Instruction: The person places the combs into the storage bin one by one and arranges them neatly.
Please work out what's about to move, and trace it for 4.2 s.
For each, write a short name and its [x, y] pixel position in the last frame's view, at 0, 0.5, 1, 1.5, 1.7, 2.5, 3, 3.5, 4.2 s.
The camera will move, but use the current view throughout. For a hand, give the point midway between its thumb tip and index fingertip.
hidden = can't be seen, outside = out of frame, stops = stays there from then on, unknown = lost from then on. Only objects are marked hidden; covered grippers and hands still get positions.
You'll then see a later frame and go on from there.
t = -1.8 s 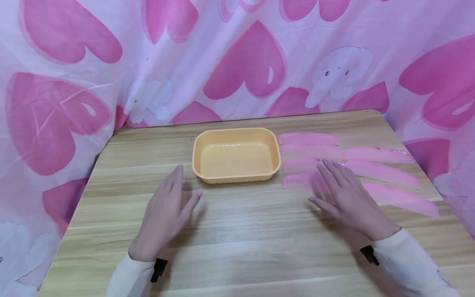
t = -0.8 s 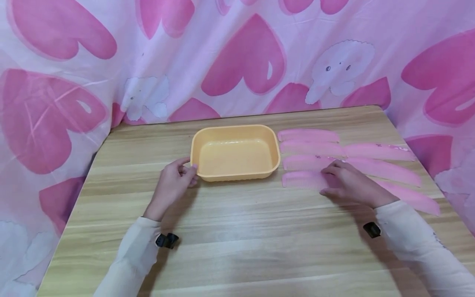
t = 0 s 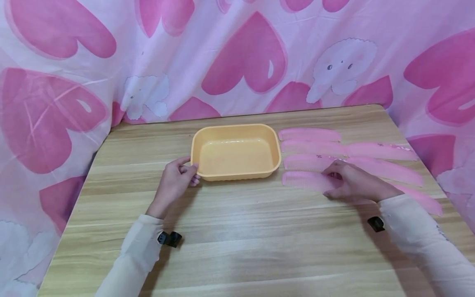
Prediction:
plain pink comb: [315, 181] [317, 179] [315, 162] [297, 144] [281, 138] [241, 142] [236, 153] [235, 158] [237, 158]
right hand: [326, 186] [329, 186] [329, 169] [309, 151] [294, 145] [254, 143] [245, 152] [243, 159] [254, 142]

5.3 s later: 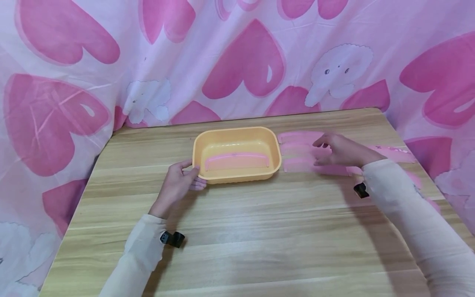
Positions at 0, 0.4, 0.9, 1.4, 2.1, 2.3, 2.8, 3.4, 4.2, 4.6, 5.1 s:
pink comb with floral print: [315, 166] [317, 165] [317, 166] [316, 167] [313, 159] [312, 154] [309, 146] [290, 136] [245, 140] [238, 150] [239, 156]
right hand: [316, 156] [322, 164] [325, 168] [325, 169] [324, 165] [323, 160] [324, 153] [305, 142] [259, 145] [251, 152] [249, 159]

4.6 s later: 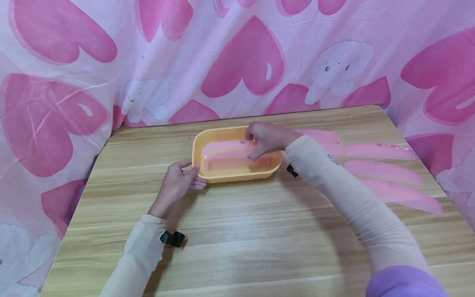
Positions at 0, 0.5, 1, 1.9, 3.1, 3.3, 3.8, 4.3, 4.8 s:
pink comb with floral print: [237, 149] [238, 155] [238, 159] stops
right hand: [250, 151] [248, 158] [247, 162] [258, 142] [309, 137] [312, 136] [316, 136] stops

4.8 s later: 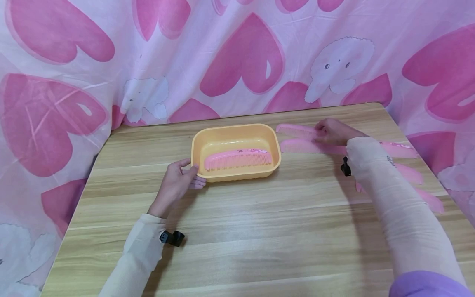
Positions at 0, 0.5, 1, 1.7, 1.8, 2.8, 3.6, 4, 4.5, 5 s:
plain pink comb: [307, 132] [305, 130] [299, 125] [275, 119] [270, 121] [237, 140] [236, 155] stops
right hand: [316, 135] [315, 134] [311, 128] [291, 123] [286, 125] [252, 142] [246, 155] [245, 157] [245, 156] [254, 146]

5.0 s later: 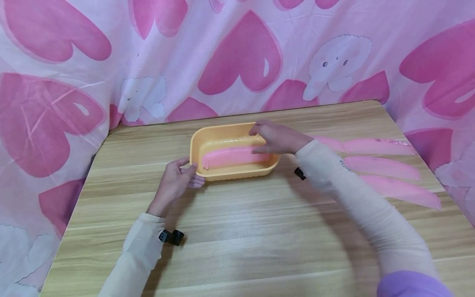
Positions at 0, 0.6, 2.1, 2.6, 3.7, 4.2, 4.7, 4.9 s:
plain pink comb: [399, 190] [399, 190] [399, 190] [394, 189] [364, 168] [327, 143] [290, 135] [277, 133]
right hand: [253, 144] [287, 137] [389, 182] [394, 191] [372, 170] [334, 147] [296, 136] [283, 135]

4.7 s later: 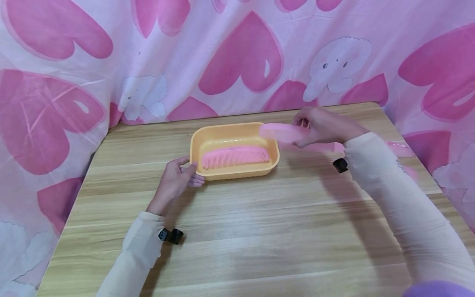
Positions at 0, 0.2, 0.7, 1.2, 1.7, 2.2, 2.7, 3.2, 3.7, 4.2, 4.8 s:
plain pink comb: [292, 134] [278, 133] [251, 138] [237, 146] [235, 152] stops
right hand: [296, 136] [284, 136] [254, 140] [239, 148] [235, 154] [236, 156] [248, 142] [280, 135] [318, 136] [354, 147] [377, 164]

